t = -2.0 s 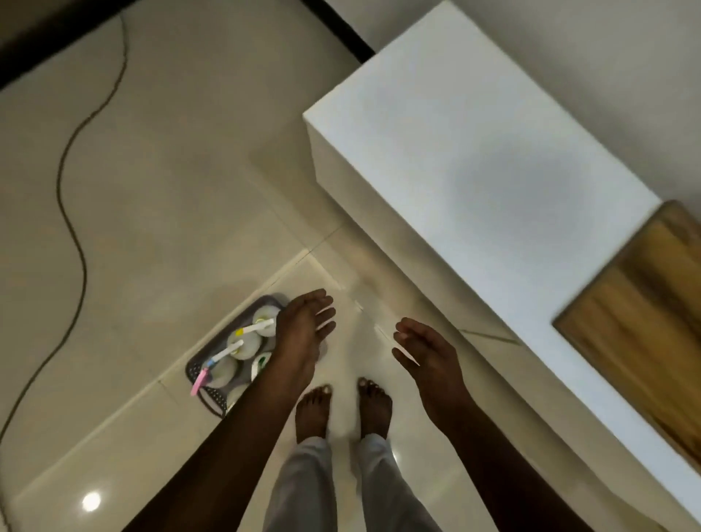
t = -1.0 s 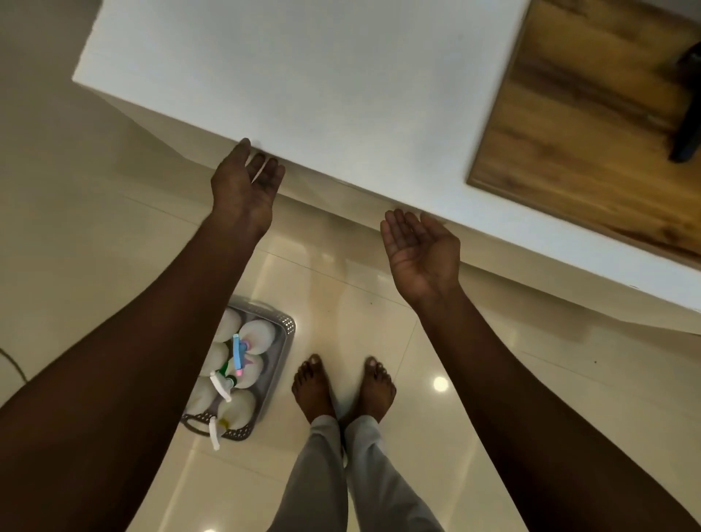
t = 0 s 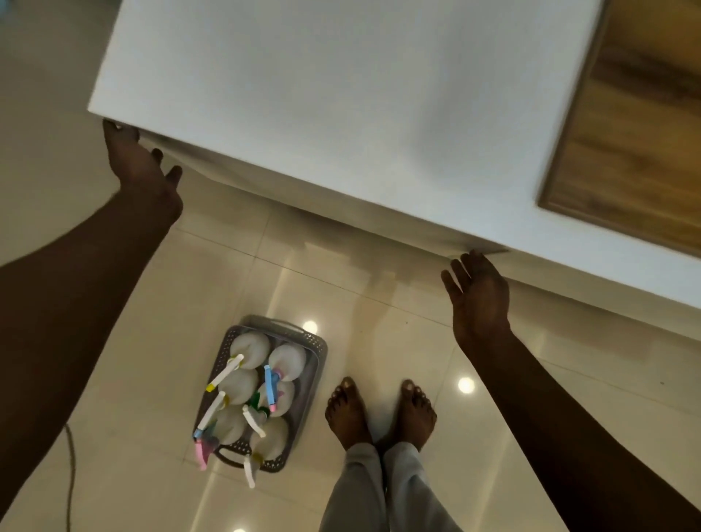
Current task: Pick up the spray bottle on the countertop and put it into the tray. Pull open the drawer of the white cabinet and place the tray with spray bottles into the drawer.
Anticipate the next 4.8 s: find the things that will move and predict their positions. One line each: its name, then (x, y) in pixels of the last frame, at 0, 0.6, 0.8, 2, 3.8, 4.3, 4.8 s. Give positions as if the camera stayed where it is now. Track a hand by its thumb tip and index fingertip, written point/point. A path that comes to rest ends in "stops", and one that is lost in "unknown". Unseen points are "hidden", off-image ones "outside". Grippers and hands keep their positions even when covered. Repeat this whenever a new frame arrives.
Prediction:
gray tray with spray bottles: (261, 394) (261, 394) (261, 394) (261, 394) (268, 382) (234, 435) (176, 527)
white cabinet drawer: (307, 196) (302, 196) (297, 198) (289, 253) (286, 283) stops
left hand: (118, 106)/(129, 115) (104, 117)/(122, 113) (91, 119)/(116, 119) (77, 271)/(76, 247) (220, 464)/(223, 454) unknown
right hand: (470, 259)/(466, 254) (474, 260)/(481, 252) (472, 267)/(484, 257) (430, 383)/(441, 360) (258, 349)/(261, 333) unknown

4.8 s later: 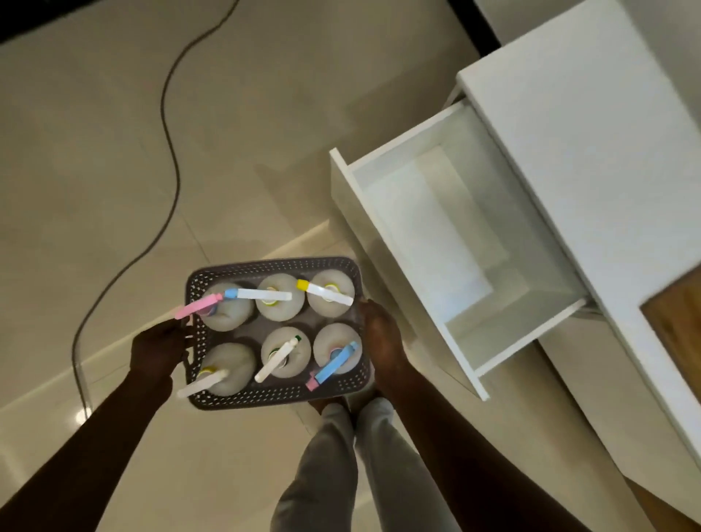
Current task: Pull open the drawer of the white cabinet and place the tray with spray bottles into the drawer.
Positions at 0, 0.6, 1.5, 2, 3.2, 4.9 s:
gray tray with spray bottles: (278, 332) (447, 253) (531, 226) (497, 229) (493, 226) (620, 182)
white cabinet drawer: (455, 247) (455, 247) (455, 247) (455, 247) (455, 247) (471, 235)
left hand: (188, 335)/(192, 324) (287, 195)/(301, 183) (450, 171)/(457, 168) (439, 187)/(441, 185) (430, 189)/(430, 186) (382, 166)/(363, 131)
right hand: (362, 304)/(350, 307) (558, 287)/(523, 283) (569, 297)/(549, 290) (517, 296)/(502, 292) (507, 286)/(495, 287) unknown

